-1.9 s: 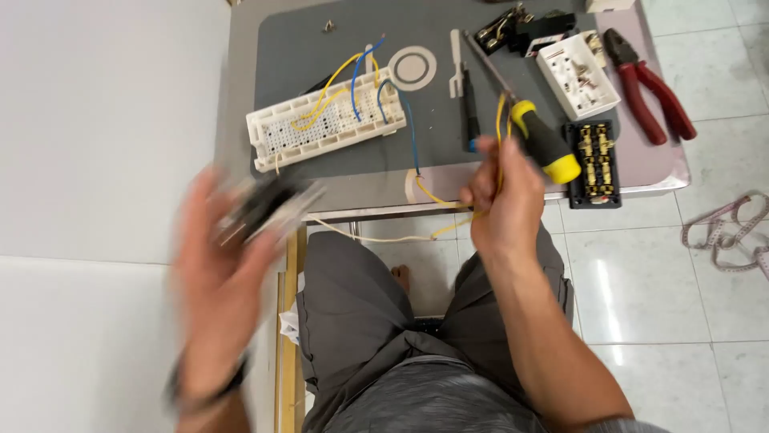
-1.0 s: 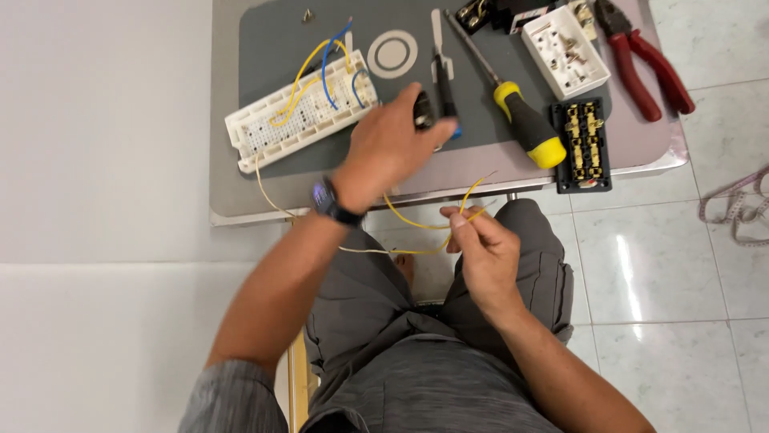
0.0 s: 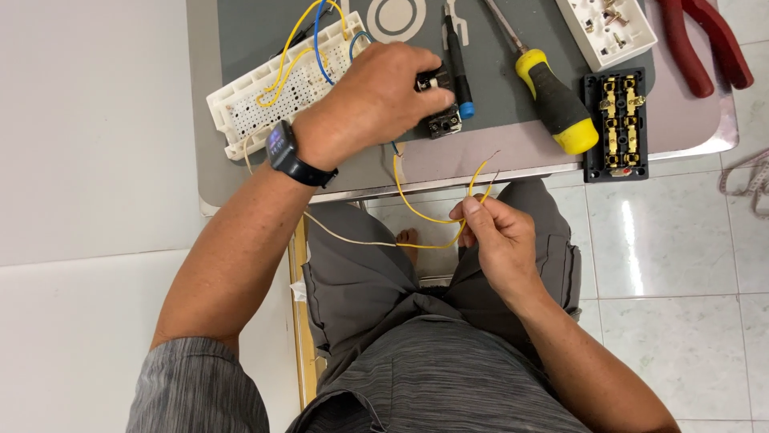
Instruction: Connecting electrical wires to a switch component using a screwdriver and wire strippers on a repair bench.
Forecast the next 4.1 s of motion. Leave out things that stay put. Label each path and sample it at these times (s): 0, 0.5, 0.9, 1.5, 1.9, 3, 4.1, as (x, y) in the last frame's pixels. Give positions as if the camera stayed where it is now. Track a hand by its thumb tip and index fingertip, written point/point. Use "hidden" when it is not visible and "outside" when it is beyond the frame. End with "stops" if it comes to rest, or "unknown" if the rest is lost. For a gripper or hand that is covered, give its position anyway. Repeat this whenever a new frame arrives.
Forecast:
black and white switch block: (440, 102) (444, 101) (450, 105) (451, 107) (454, 90) stops
yellow wire: (442, 221) (438, 221) (435, 221) (431, 225) (430, 225) (415, 214) (348, 183)
white wire with yellow end: (354, 242) (355, 243) (353, 244) (351, 247) (350, 246) (300, 217) (323, 226)
left hand: (449, 94)/(435, 76) (433, 131)/(445, 68) (440, 143)/(452, 75) (434, 145)/(443, 66) (436, 124)/(441, 59) (386, 229)/(394, 213) (452, 136)/(416, 85)
right hand: (470, 202)/(453, 220) (466, 200)/(451, 221) (462, 201)/(448, 225) (456, 204)/(441, 222) (459, 205)/(441, 227) (454, 191)/(433, 195) (501, 96)/(530, 94)

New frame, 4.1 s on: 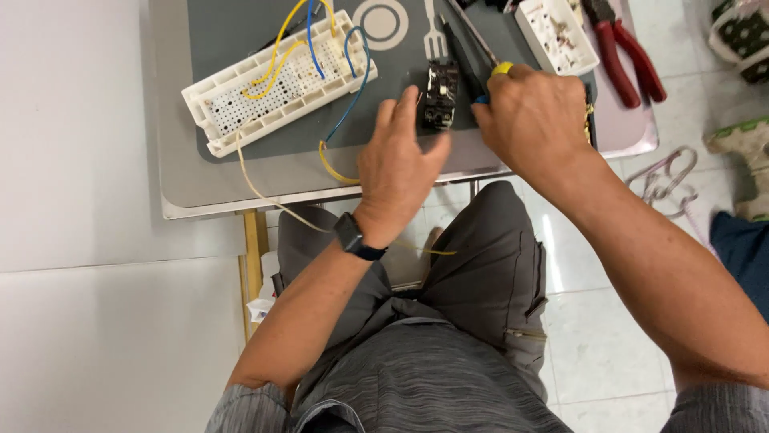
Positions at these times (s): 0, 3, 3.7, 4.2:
black and white switch block: (440, 95) (450, 102) (438, 144) (459, 118)
black screwdriver with blue cap: (464, 65) hidden (514, 209) (460, 166)
yellow wire: (342, 179) (338, 169) (331, 190) (312, 207)
left hand: (445, 135)/(412, 87) (440, 128)/(431, 110) (441, 147)/(420, 120) (402, 186)/(426, 149)
right hand: (483, 102)/(507, 102) (451, 64)/(475, 70) (532, 147)/(519, 184) (476, 87)/(430, 119)

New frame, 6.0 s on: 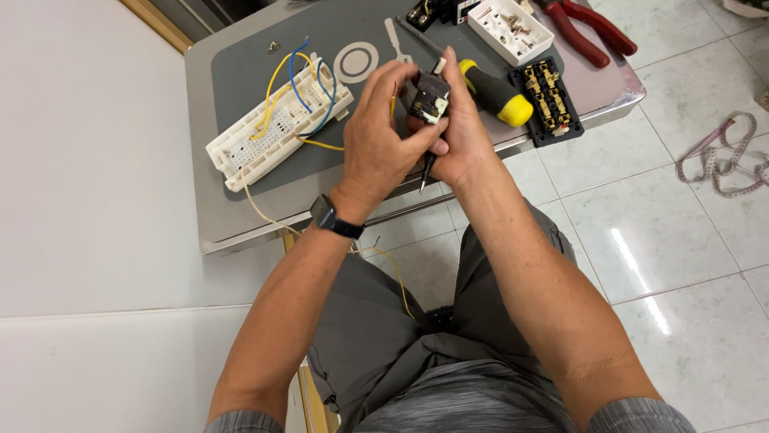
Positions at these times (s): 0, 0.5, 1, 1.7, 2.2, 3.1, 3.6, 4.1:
black and white switch block: (427, 97) (415, 130) (396, 125) (397, 126) (429, 141) (425, 146) (426, 143) (366, 107)
black screwdriver with blue cap: (430, 159) (498, 191) (474, 121) (445, 119) (497, 123) (498, 133) (502, 120) hidden
yellow wire: (336, 148) (340, 165) (350, 118) (350, 120) (335, 169) (330, 167) (330, 164) (314, 174)
left hand: (437, 126)/(416, 72) (417, 149)/(427, 107) (402, 151)/(406, 108) (406, 150)/(408, 109) (436, 159)/(429, 119) (432, 166)/(434, 124) (433, 161)/(431, 122) (386, 110)/(361, 86)
right hand: (450, 51)/(411, 91) (536, 127)/(492, 139) (496, 100)/(513, 80) (460, 103)/(469, 107) (523, 88)/(526, 118) (522, 110)/(521, 94) (517, 106)/(526, 85) (504, 62)/(510, 13)

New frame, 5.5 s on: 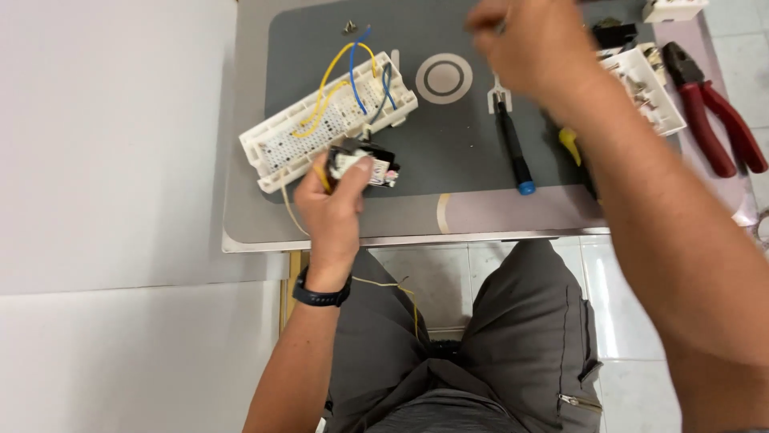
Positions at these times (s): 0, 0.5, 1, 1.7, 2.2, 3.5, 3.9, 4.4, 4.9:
black and white switch block: (364, 165) (324, 143) (390, 157) (435, 175) (450, 153) (447, 163) (447, 163) (447, 163) (496, 147)
large yellow and black screwdriver: (572, 144) (572, 144) (572, 144) (683, 149) (520, 112) (547, 133) stops
small black screwdriver: hidden hidden hidden hidden hidden (320, 106) (303, 101) (438, 153) (733, 264)
white perforated socket panel: (328, 121) (328, 121) (328, 121) (328, 121) (328, 121) (256, 92) (232, 74) (295, 79) (316, 130)
yellow wire: (322, 178) (318, 184) (348, 179) (350, 177) (353, 176) (144, 154) (197, 177) (277, 192) (379, 169)
white wire with yellow end: (358, 279) (358, 279) (358, 279) (358, 279) (358, 279) (253, 210) (279, 217) (314, 229) (337, 253)
left hand: (367, 163)/(356, 180) (313, 141)/(324, 121) (394, 167)/(372, 135) (450, 174)/(419, 135) (466, 152)/(434, 121) (270, 95)/(212, 118) (231, 102)/(175, 42) (309, 131)/(255, 58) (498, 156)/(472, 87)
right hand: (483, 35)/(472, 23) (433, 144)/(407, 125) (438, 140)/(415, 110) (600, 109)/(602, 76) (529, 122)/(534, 125) (598, 263)/(588, 236) (332, 91)/(326, 93) (367, 63)/(336, 73) (719, 241)/(701, 221)

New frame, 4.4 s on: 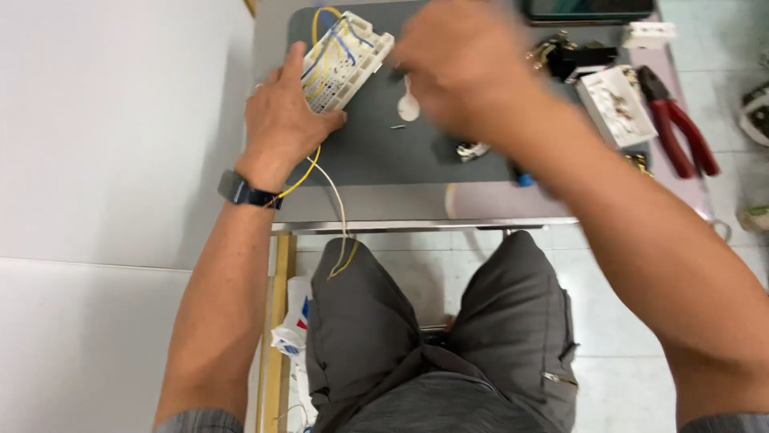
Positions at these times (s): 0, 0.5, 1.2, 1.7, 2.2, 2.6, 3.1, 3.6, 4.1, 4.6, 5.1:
black and white switch block: (473, 149) (526, 132) (526, 183) (522, 185) (521, 188) (518, 183) (515, 180) (515, 176) (523, 149) (529, 160) (532, 174)
small black screwdriver: (482, 134) (733, 219) (615, 222) (603, 228) (588, 244) (601, 242) (628, 248) (610, 246) (600, 186) (564, 172) (566, 185)
white perforated socket panel: (339, 66) (345, 91) stops
yellow wire: (305, 174) (416, 151) (416, 151) (416, 151) (416, 151) (416, 151) (416, 151) (416, 151) (416, 151) (425, 111) (400, 144)
white wire with yellow end: (341, 210) (380, 224) stops
left hand: (342, 117)/(299, 45) (517, 148)/(498, 86) (492, 192)/(530, 158) (494, 193)/(530, 165) (492, 199)/(534, 170) (491, 199)/(529, 164) (491, 190)/(523, 162) (507, 192)/(523, 159) (514, 167)/(518, 127) (430, 160)/(456, 127) (416, 179)/(417, 201)
right hand: (423, 53)/(394, 59) (711, 213)/(696, 199) (586, 212)/(582, 199) (568, 216)/(558, 202) (551, 223)/(543, 215) (562, 223)/(551, 216) (580, 230)/(564, 221) (569, 227)/(566, 219) (549, 187)/(572, 127) (522, 175)/(521, 135) (538, 192)/(532, 155)

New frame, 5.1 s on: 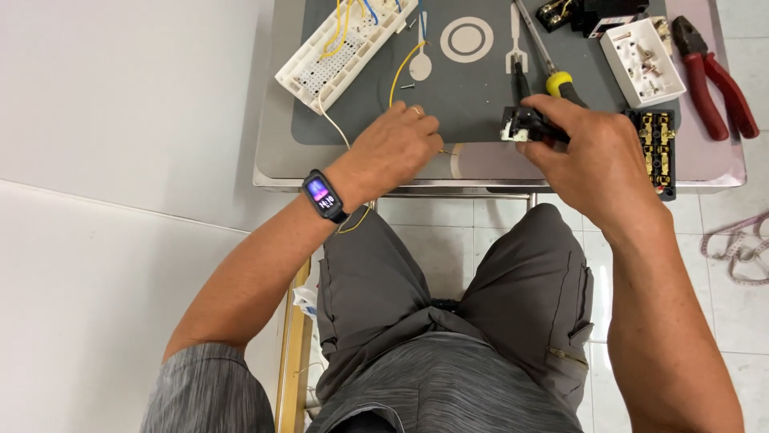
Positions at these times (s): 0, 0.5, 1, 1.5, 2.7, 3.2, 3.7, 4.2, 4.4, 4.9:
black and white switch block: (523, 124) (520, 126) (511, 123) (496, 125) stops
small black screwdriver: (547, 127) (552, 128) (536, 129) hidden (542, 100) (529, 101) (579, 66) (575, 60) (587, 61) (578, 64)
yellow wire: (393, 96) (393, 81) (413, 42) (411, 39) (507, 79) (506, 78) (521, 49) (525, 39) (527, 34) (516, 33)
left hand: (414, 136)/(414, 159) (456, 123)/(462, 129) (479, 106)/(455, 119) (466, 98)/(440, 114) (491, 73)/(491, 87) (489, 72)/(489, 89) (502, 56)/(519, 45) (518, 49)/(529, 36) (506, 41)/(520, 36) (498, 48)/(512, 47)
right hand: (530, 145)/(526, 107) (530, 147)/(528, 104) (520, 141)/(519, 95) (509, 140)/(506, 98) (515, 91)/(517, 77) (521, 94)/(518, 85) (566, 28)/(528, 28) (541, 25)/(523, 29) (562, 20)/(527, 25) (531, 29)/(515, 42)

